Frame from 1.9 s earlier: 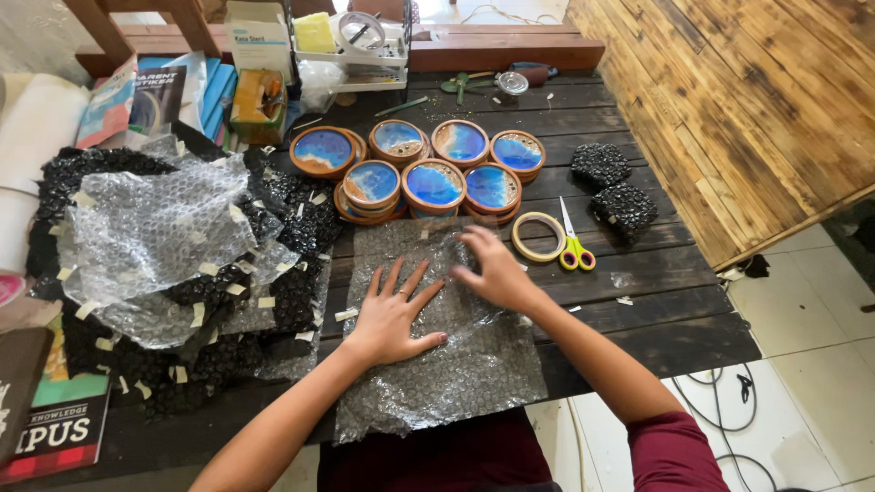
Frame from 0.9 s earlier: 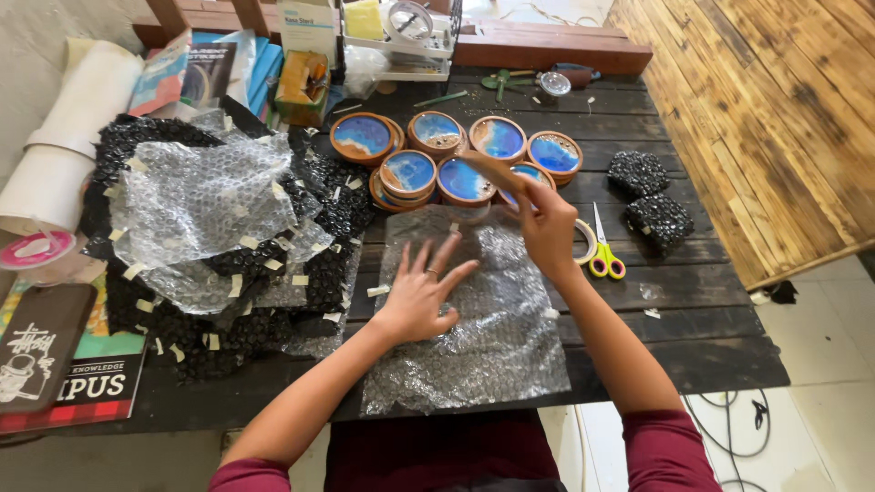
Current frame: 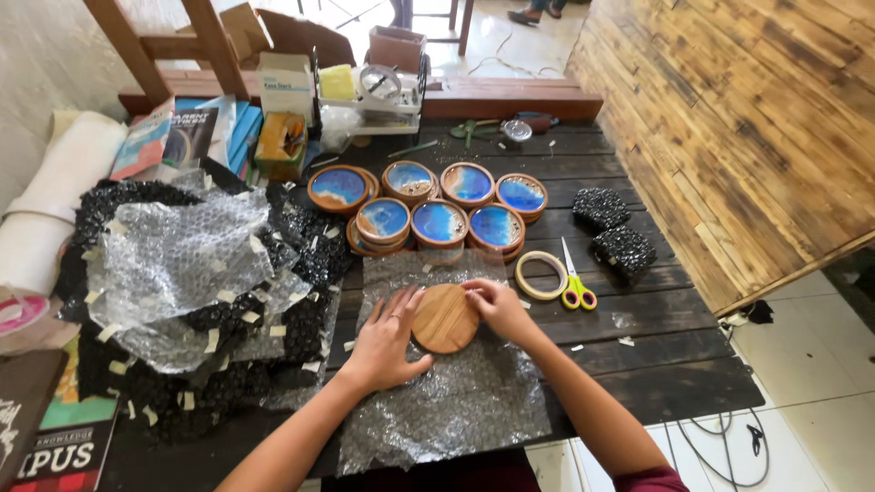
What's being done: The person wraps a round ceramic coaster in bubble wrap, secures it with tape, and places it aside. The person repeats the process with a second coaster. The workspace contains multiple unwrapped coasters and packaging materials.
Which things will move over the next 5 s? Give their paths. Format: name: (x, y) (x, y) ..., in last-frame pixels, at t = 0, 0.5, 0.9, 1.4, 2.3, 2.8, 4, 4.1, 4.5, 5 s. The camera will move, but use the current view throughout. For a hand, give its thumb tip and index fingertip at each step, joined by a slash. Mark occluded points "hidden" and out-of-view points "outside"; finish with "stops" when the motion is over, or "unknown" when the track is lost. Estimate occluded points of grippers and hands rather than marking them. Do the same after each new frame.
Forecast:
clear bubble wrap sheet: (440, 359) (440, 359) (444, 358) (441, 360) (440, 359) (435, 362) (459, 339) stops
left hand: (431, 364)/(422, 288) (430, 363)/(425, 295) (440, 350)/(432, 308) (432, 355)/(429, 316) (434, 437)/(423, 372) (385, 464)/(386, 429) (461, 273)/(457, 275) (471, 263)/(470, 254) (470, 277)/(475, 258) (471, 277)/(475, 261)
right hand: (467, 296)/(458, 285) (464, 298)/(459, 280) (495, 271)/(508, 267) (500, 266)/(507, 267) (444, 334)/(447, 333) (440, 352)/(438, 341) (471, 334)/(461, 326) (471, 337)/(453, 299) (492, 294)/(482, 285) (470, 303)/(480, 279)

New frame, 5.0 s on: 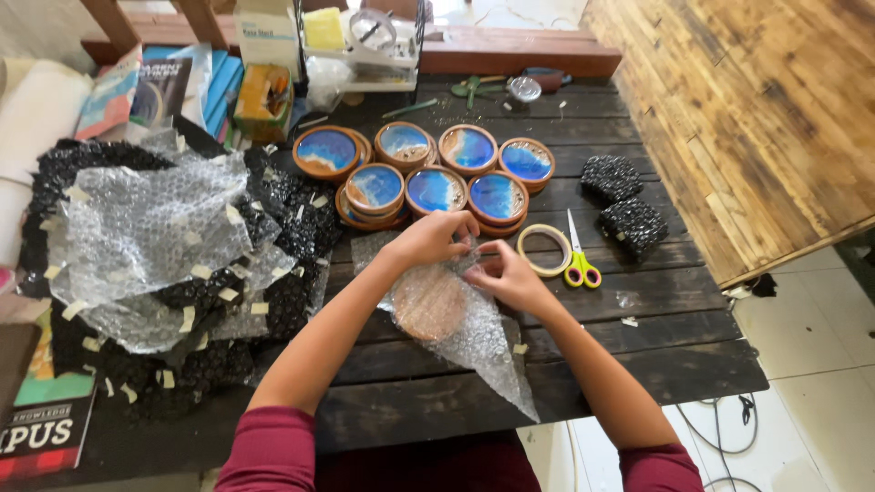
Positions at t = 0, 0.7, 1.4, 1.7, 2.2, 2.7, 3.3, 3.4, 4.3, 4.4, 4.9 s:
clear bubble wrap sheet: (448, 312) (424, 354) (432, 335) (435, 333) (439, 323) (437, 334) (434, 334) (434, 334) (428, 317) (430, 315) (440, 308)
round wooden coaster with blue top: (429, 302) (423, 303) (434, 302) (435, 300) (446, 309) (436, 300) (438, 299) (439, 299) (434, 305) (433, 305) (441, 307)
left hand: (467, 250)/(473, 233) (333, 427)/(367, 397) (442, 344)/(438, 303) (446, 339)/(439, 300) (455, 345)/(444, 307) (449, 325)/(430, 277) (430, 327)/(434, 317) (435, 326)/(439, 322) (456, 360)/(423, 345) (448, 380)/(422, 336) (432, 312)/(431, 309)
right hand: (465, 278)/(477, 251) (438, 338)/(437, 311) (461, 243)/(459, 227) (442, 235)/(447, 228) (442, 224)/(449, 220) (453, 287)/(455, 289) (462, 329)/(446, 318) (461, 329)/(447, 319) (452, 331)/(452, 328) (452, 315)/(453, 312) (485, 306)/(489, 291)

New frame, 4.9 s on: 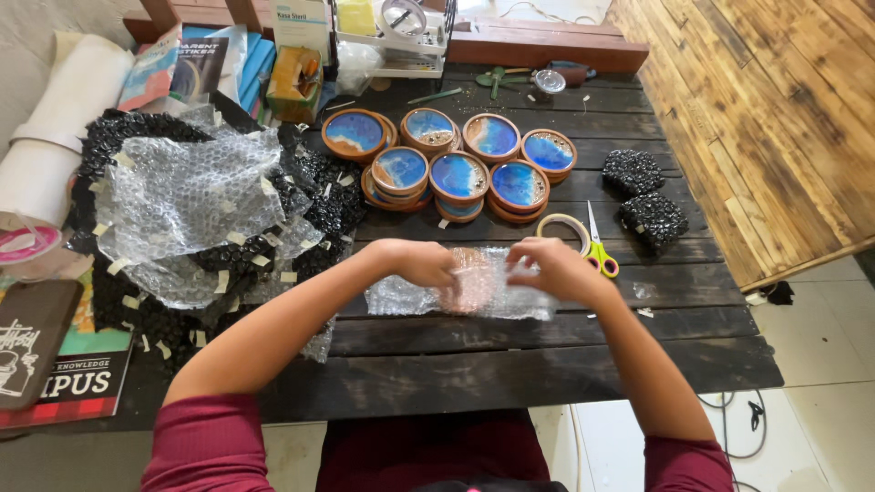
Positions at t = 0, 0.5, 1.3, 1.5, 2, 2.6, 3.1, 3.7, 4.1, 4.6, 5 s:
left hand: (454, 289)/(452, 287) (447, 266)/(451, 253) (462, 306)/(459, 295) (455, 293)/(454, 278) (456, 265)/(452, 262) (456, 270)/(455, 244) (454, 266)/(452, 241) (417, 245)/(397, 237) (460, 271)/(463, 260) (452, 256)/(454, 244) (486, 262)/(484, 250)
right hand: (507, 284)/(512, 269) (500, 271)/(508, 259) (486, 269)/(473, 266) (482, 289)/(472, 285) (497, 233)/(484, 231) (503, 273)/(503, 255) (438, 301)/(458, 241) (437, 303)/(456, 244) (444, 303)/(457, 243) (554, 228)/(549, 213) (604, 269)/(613, 262)

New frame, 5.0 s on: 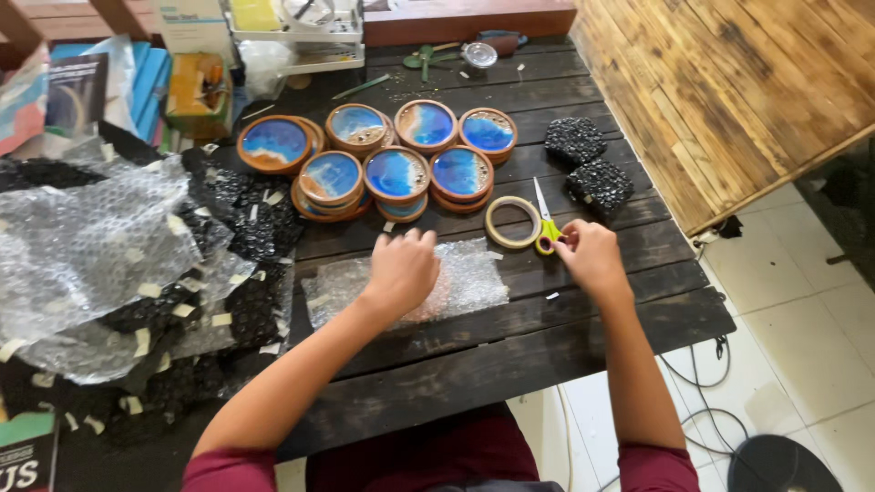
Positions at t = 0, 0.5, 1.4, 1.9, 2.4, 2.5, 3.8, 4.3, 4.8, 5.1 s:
roll of masking tape: (513, 221) (512, 220) (381, 227) (379, 236) (380, 247) (380, 247) (390, 292) (402, 291) stops
yellow-handled scissors: (548, 224) (565, 223) (439, 233) (442, 231) (439, 246) (436, 256) (427, 243) (444, 225) (444, 222) (497, 260)
left hand: (434, 262)/(430, 250) (529, 245)/(528, 220) (397, 264)/(399, 248) (389, 273)/(396, 251) (388, 256)/(391, 248) (390, 256)/(392, 247) (404, 276)/(403, 252) (410, 278)/(414, 255) (415, 282)/(417, 254) (413, 286)/(417, 251)
right hand: (554, 246)/(563, 238) (566, 244)/(577, 233) (399, 233)/(425, 217) (404, 232)/(425, 222) (397, 246)/(418, 240) (394, 254)/(416, 254) (403, 262)/(409, 245) (410, 250)/(419, 230) (410, 250)/(419, 224) (511, 303)/(493, 255)

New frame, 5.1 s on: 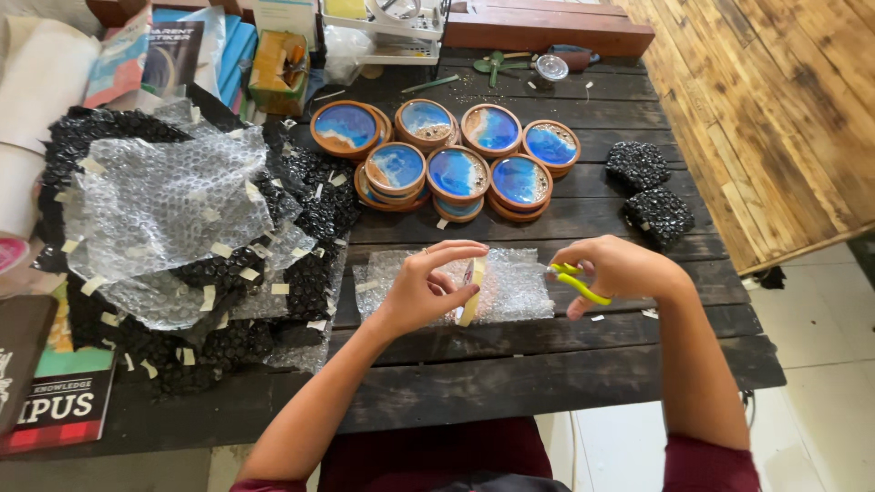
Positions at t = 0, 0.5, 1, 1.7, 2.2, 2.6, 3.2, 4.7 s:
roll of masking tape: (468, 291) (470, 295) (470, 294) (479, 297) (559, 230) (581, 242) stops
yellow-handled scissors: (563, 275) (524, 275) (524, 277) (592, 249) (596, 259) stops
small piece of masking tape: hidden hidden (483, 260) (469, 221) (451, 214) (481, 229) (483, 231) (491, 236)
left hand: (475, 288)/(485, 254) (480, 297)/(491, 256) (480, 301)/(489, 248) (485, 296)/(467, 215) (451, 251)/(450, 207) (472, 285)/(482, 224) (488, 307)/(488, 232) (472, 280)/(486, 249)
right hand: (570, 320)/(554, 269) (531, 326)/(529, 280) (539, 315)/(537, 285) (613, 269)/(612, 250) (563, 246)/(562, 230) (503, 245)/(501, 228) (483, 238)/(475, 235) (495, 235)/(491, 231)

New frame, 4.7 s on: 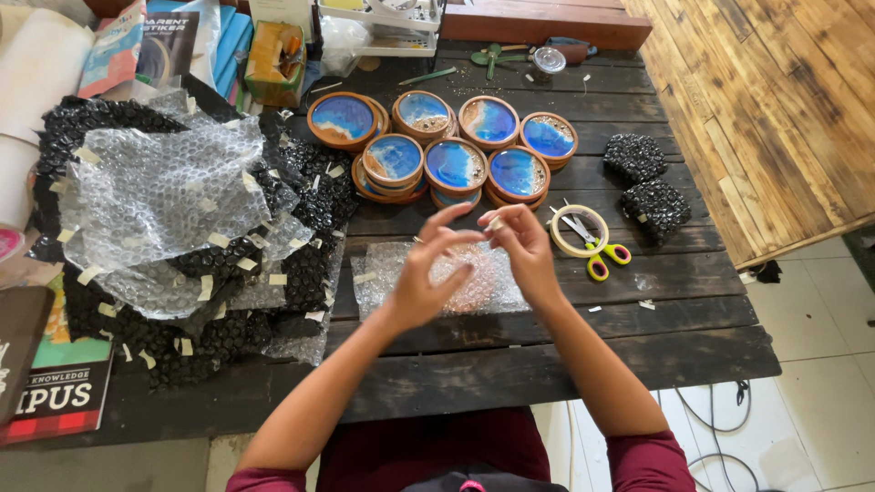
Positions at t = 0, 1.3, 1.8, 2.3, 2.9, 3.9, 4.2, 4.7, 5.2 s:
small piece of masking tape: (491, 224) (465, 247) (461, 249) hidden hidden hidden hidden (452, 249) (455, 251)
left hand: (472, 266)/(486, 236) (454, 265)/(449, 262) (455, 267)/(448, 263) (453, 264)/(452, 244) (453, 262)/(450, 246) (452, 263)/(451, 247) (451, 263)/(449, 250) (452, 264)/(443, 236) (448, 265)/(439, 238)
right hand: (494, 223)/(491, 219) (474, 237)/(473, 233) (477, 238)/(477, 238) (476, 239)/(476, 237) (459, 255)/(465, 244) (459, 252)/(467, 245) (461, 248)/(466, 242) (459, 245)/(474, 213) (475, 241)/(465, 242)

